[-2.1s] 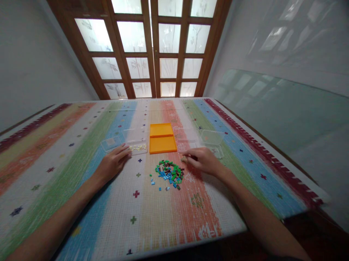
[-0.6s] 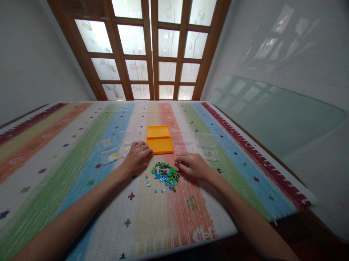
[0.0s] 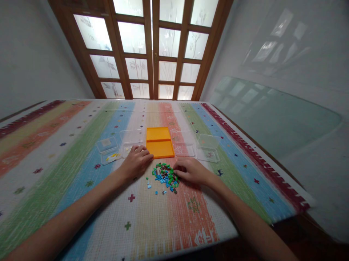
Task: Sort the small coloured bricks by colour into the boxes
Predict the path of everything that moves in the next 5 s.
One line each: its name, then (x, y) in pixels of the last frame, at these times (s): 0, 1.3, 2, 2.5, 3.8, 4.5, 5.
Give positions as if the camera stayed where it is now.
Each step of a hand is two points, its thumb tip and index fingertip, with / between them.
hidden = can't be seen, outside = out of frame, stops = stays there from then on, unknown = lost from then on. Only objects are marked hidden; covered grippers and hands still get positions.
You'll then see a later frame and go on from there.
small green brick: hidden (169, 162) (163, 152) stops
small green brick: hidden hidden (154, 172) (153, 151) (155, 148) stops
left hand: (151, 158)/(153, 160) (154, 172)/(154, 176) (152, 171)/(154, 177) (151, 152)/(153, 154) (158, 165)/(159, 167) stops
right hand: (176, 172)/(174, 174) (170, 159)/(171, 159) (164, 152)/(163, 152) (175, 150)/(172, 152) (170, 154)/(170, 155) stops

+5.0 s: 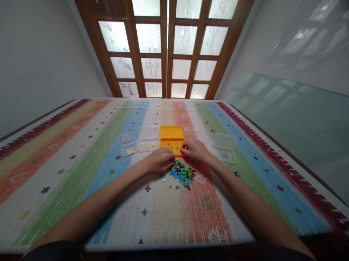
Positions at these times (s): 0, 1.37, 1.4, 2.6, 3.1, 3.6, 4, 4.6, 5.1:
small green brick: hidden hidden hidden (177, 158) (178, 149) stops
small green brick: hidden hidden hidden hidden hidden hidden hidden (175, 163) (167, 151)
left hand: (173, 162)/(172, 165) (169, 161)/(170, 165) (169, 161)/(170, 165) (165, 151)/(164, 154) (170, 166)/(172, 170) (167, 165)/(171, 168) (165, 164)/(170, 168) (171, 163)/(175, 168) (166, 152)/(169, 153)
right hand: (183, 149)/(183, 151) (181, 161)/(180, 162) (180, 161)/(180, 162) (179, 163)/(178, 162) (180, 151)/(179, 151) (183, 155)/(181, 156) (188, 164)/(181, 166) (186, 165)/(181, 167) (184, 165)/(183, 166)

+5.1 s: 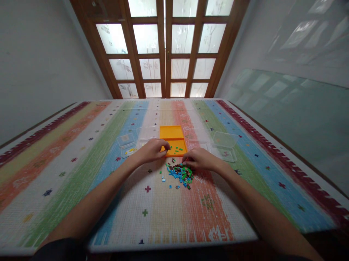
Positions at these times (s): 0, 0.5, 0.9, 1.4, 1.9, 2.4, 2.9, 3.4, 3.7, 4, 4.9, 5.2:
small green brick: hidden hidden hidden hidden (186, 166) (184, 149) (182, 146) stops
left hand: (165, 152)/(169, 153) (163, 151)/(167, 152) (172, 161)/(176, 163) (173, 161)/(173, 166) (172, 161)/(173, 164) (168, 151)/(169, 153) (169, 151)/(170, 153) (177, 164)/(180, 168) (177, 164)/(180, 167) (178, 165)/(179, 169) (170, 174)/(174, 175) (174, 175)/(174, 176)
right hand: (184, 164)/(183, 165) (190, 163)/(185, 166) (187, 166)/(183, 166) (188, 167)/(184, 168) (188, 168)/(188, 171) (185, 149)/(184, 149) (184, 146)/(180, 145) (184, 151)/(181, 152) (187, 166)/(183, 168) (186, 166)/(183, 168) (187, 169)/(184, 171) (188, 168)/(186, 171)

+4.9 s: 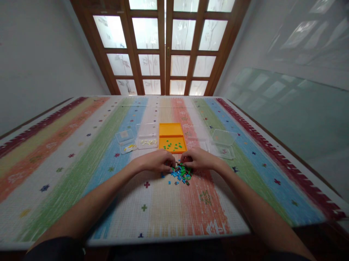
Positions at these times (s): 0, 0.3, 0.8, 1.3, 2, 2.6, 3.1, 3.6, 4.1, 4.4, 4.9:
left hand: (169, 170)/(173, 171) (173, 171)/(173, 173) (171, 166)/(170, 171) (171, 166)/(173, 170) (173, 162)/(174, 164) (173, 163)/(172, 165) (171, 163)/(171, 164) (171, 161)/(171, 163) (172, 160)/(169, 162) (176, 165)/(171, 167) (176, 165)/(173, 167)
right hand: (186, 166)/(183, 168) (187, 165)/(184, 168) (190, 162)/(185, 164) (189, 162)/(185, 165) (182, 164)/(184, 164) (185, 159)/(187, 159) (183, 160)/(179, 161) (184, 163)/(179, 165) (184, 165)/(178, 166) stops

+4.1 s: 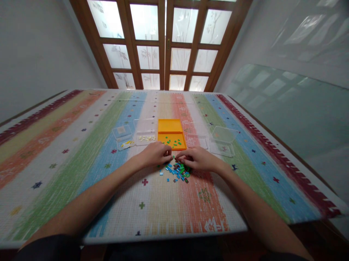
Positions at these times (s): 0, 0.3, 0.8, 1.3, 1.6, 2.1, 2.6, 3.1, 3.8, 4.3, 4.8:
left hand: (171, 157)/(168, 159) (175, 162)/(170, 165) (175, 163)/(171, 164) (173, 156)/(171, 155) (176, 161)/(178, 164) (174, 168)/(176, 172) (174, 168)/(180, 175) (171, 165)/(178, 171) (170, 162)/(169, 168) (173, 163)/(175, 168) (175, 165)/(179, 168)
right hand: (183, 162)/(177, 163) (184, 162)/(177, 165) (186, 162)/(179, 165) (185, 163)/(177, 167) (189, 162)/(181, 166) (186, 164)/(182, 167) (188, 161)/(183, 164) (190, 162)/(183, 164) (189, 162)/(180, 164) (192, 160)/(185, 163) (193, 162)/(184, 166)

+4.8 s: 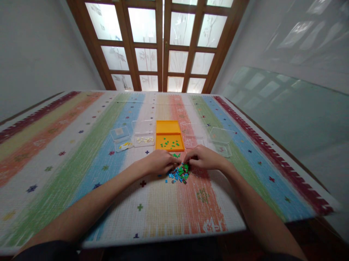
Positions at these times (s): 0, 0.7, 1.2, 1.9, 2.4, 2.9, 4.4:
left hand: (174, 166)/(177, 169) (172, 167)/(176, 171) (173, 168)/(182, 172) (171, 164)/(174, 167) (175, 169)/(182, 170) (174, 168)/(178, 170) (174, 171)/(176, 177)
right hand: (191, 163)/(183, 167) (193, 163)/(184, 169) (193, 160)/(186, 164) (192, 163)/(183, 168) (195, 163)/(189, 169) (194, 163)/(185, 169) (195, 169)/(186, 173)

